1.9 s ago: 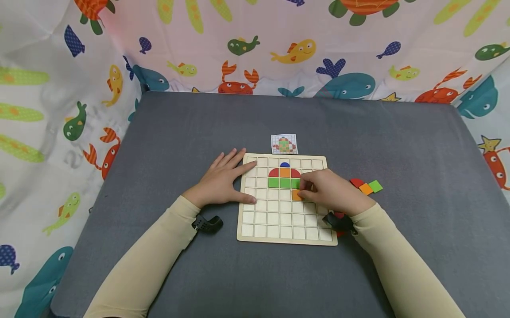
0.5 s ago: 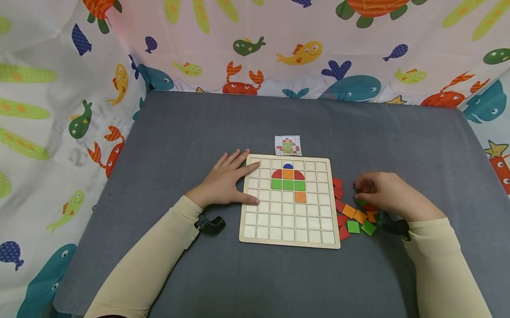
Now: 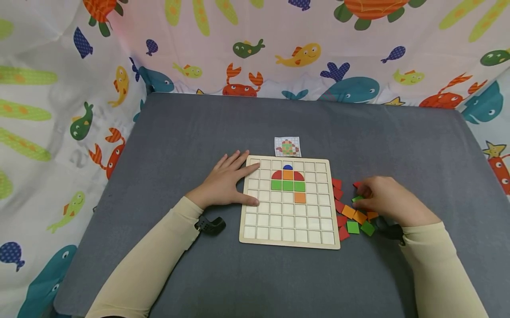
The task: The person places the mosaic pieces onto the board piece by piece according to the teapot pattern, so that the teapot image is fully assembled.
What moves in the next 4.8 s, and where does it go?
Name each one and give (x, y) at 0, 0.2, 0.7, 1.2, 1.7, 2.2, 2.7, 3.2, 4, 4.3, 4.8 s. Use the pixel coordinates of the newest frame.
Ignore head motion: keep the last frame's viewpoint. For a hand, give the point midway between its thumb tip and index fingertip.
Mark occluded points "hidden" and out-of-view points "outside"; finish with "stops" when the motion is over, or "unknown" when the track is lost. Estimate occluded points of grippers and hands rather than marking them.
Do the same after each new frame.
green square tile: (358, 200) (354, 198) (332, 194) (310, 189) (289, 194) stops
right hand: (355, 201) (351, 200) (341, 195) (311, 188) (292, 194) (290, 197) (294, 197) (326, 181) (364, 188) (367, 192) (366, 192)

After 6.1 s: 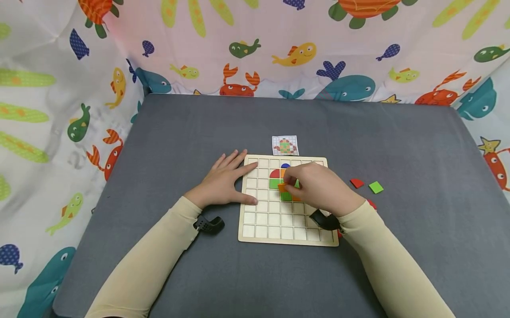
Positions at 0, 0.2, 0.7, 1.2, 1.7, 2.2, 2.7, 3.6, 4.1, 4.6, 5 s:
orange square tile: (283, 188) (275, 192) stops
green square tile: (375, 187) (375, 187) (375, 187) (375, 187) (375, 187) (375, 187) (375, 188) (375, 190) (367, 184) (337, 180) (312, 193)
right hand: (287, 190) (282, 193) (280, 195) (279, 196) (285, 193) (308, 180) (339, 175) (373, 183) (367, 185) (340, 184) (318, 196)

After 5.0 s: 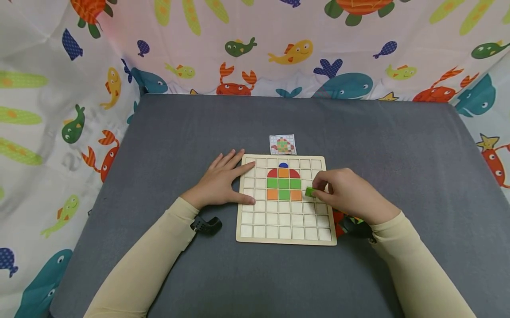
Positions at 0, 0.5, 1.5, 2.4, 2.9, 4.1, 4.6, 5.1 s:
green square tile: (310, 192) (296, 206) stops
orange square tile: hidden hidden hidden (344, 207) (324, 201) (283, 204) stops
right hand: (316, 195) (301, 208) (324, 197) (345, 209) (327, 203) (286, 206) stops

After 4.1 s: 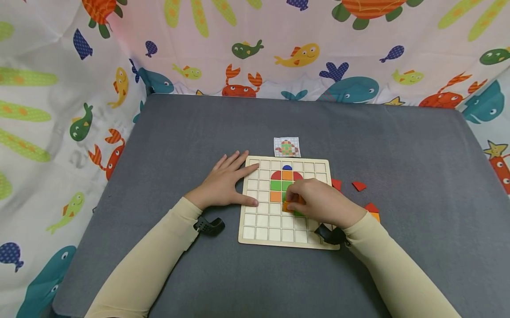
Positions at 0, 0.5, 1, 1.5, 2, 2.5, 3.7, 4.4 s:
green square tile: (352, 227) (352, 227) (352, 227) (352, 227) (352, 227) (353, 227) (294, 208) (275, 207)
right hand: (289, 208) (288, 209) (290, 209) (310, 201) (340, 216) (349, 229) (297, 207) (276, 206)

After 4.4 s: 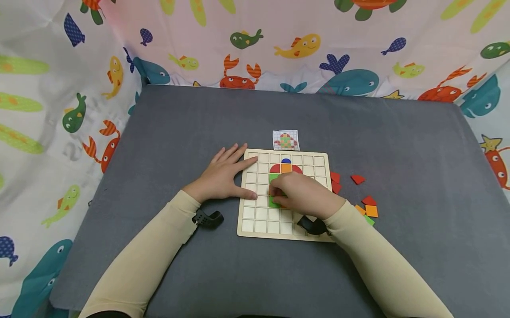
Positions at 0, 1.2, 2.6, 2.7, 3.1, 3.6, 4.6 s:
orange square tile: (359, 209) hidden (355, 210) (354, 211) (338, 204) (306, 210) (300, 216)
right hand: (275, 200) (311, 194) (352, 212) (352, 212) (341, 206) (313, 211) (308, 215)

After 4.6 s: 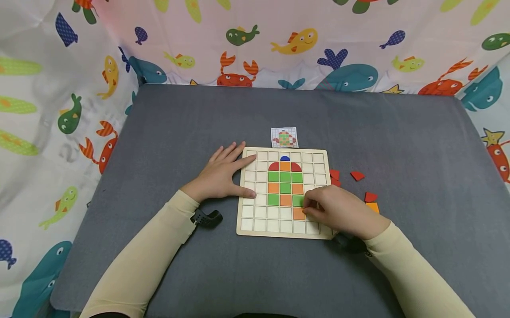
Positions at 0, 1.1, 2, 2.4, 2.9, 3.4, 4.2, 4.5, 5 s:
green square tile: hidden (364, 217) (354, 208) (319, 205) (294, 211) (286, 210) stops
right hand: (307, 213) (360, 218) (351, 212) (320, 207) (293, 212) (284, 214) (306, 205) (334, 202) (369, 208)

